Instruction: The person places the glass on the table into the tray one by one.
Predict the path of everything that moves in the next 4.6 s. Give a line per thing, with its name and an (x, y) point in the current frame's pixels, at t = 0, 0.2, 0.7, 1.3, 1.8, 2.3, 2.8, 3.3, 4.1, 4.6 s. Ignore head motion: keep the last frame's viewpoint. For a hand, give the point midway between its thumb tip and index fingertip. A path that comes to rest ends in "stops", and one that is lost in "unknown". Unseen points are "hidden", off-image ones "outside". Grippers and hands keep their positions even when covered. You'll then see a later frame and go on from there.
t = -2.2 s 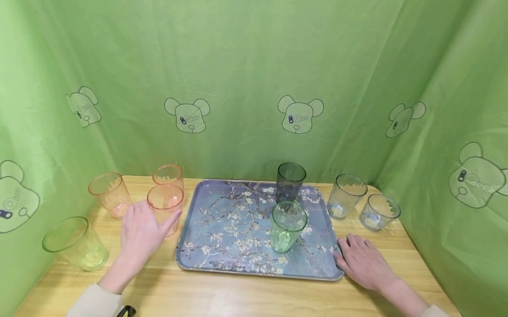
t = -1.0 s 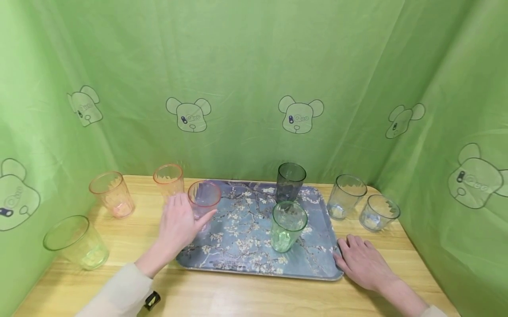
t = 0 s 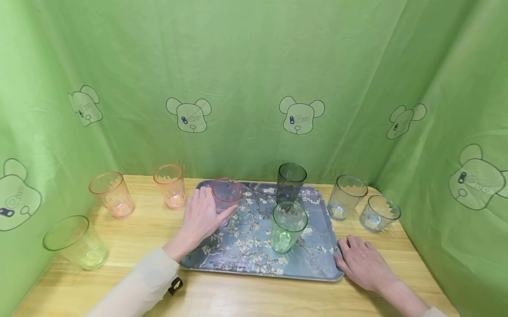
pink transparent glass: (226, 203) (231, 201) (240, 198) (248, 191) (250, 189) (252, 187) stops
left hand: (236, 199) (240, 199) (249, 198) (258, 190) (260, 187) (262, 184) (263, 182) (264, 181) (261, 177) (256, 177)

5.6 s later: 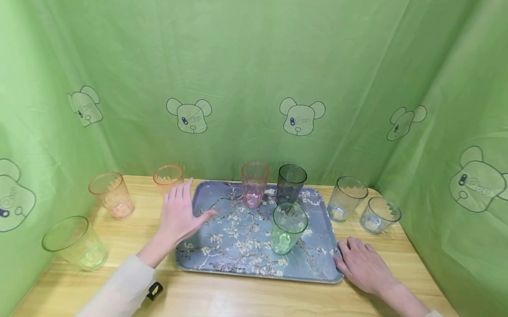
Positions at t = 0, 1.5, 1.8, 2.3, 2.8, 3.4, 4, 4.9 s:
left hand: (216, 193) (162, 194) (163, 192) (172, 187) (180, 183) (182, 183) (182, 183) (186, 185)

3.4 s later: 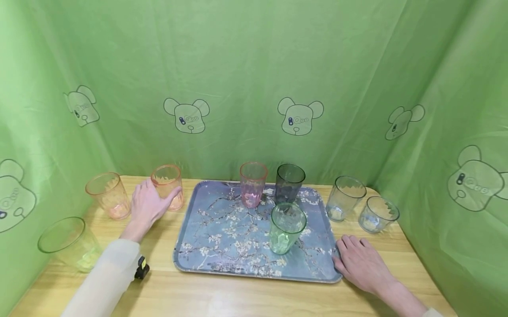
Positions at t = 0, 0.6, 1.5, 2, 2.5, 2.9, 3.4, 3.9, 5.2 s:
pink transparent glass: (168, 188) (169, 187) (172, 188) (176, 187) (185, 187) (195, 191) (210, 199) (221, 206) (246, 220)
left hand: (180, 183) (179, 183) (184, 185) (187, 186) (196, 186) (207, 193) (221, 198) (231, 204) (254, 220)

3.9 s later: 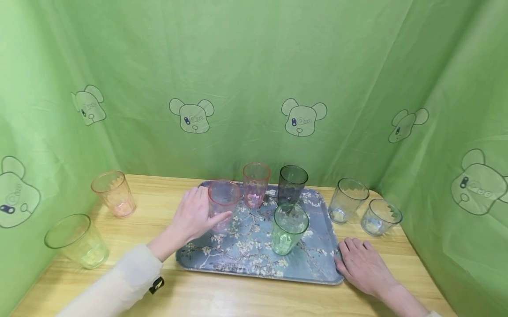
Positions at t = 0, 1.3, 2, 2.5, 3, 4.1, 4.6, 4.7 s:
pink transparent glass: (224, 205) (248, 220) stops
left hand: (234, 203) (256, 220) (259, 219) (259, 222) (259, 221) (239, 216) (211, 210) (207, 210)

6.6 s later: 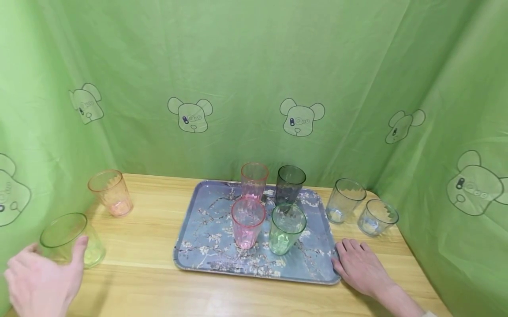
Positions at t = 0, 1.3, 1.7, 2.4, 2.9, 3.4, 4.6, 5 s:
light green transparent glass: (72, 240) (73, 241) (74, 240) (77, 240) (87, 238) (103, 231) (141, 217) (154, 213)
left hand: (72, 242) (86, 248) (85, 248) (89, 247) (101, 245) (114, 239) (151, 220) (164, 216)

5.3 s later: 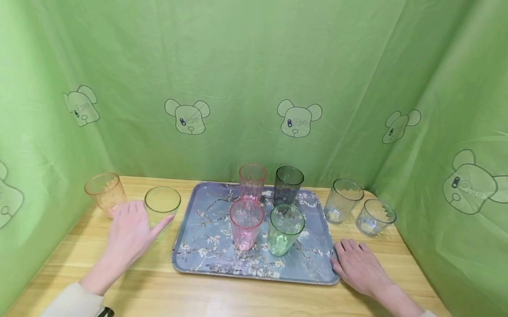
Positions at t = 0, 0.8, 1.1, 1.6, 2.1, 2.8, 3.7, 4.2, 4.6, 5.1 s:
light green transparent glass: (164, 211) (192, 201) (199, 197) (206, 194) (216, 191) (221, 187) stops
left hand: (172, 214) (200, 203) (207, 200) (215, 194) (225, 191) (231, 185) (228, 181) (227, 180) (225, 180) (215, 183)

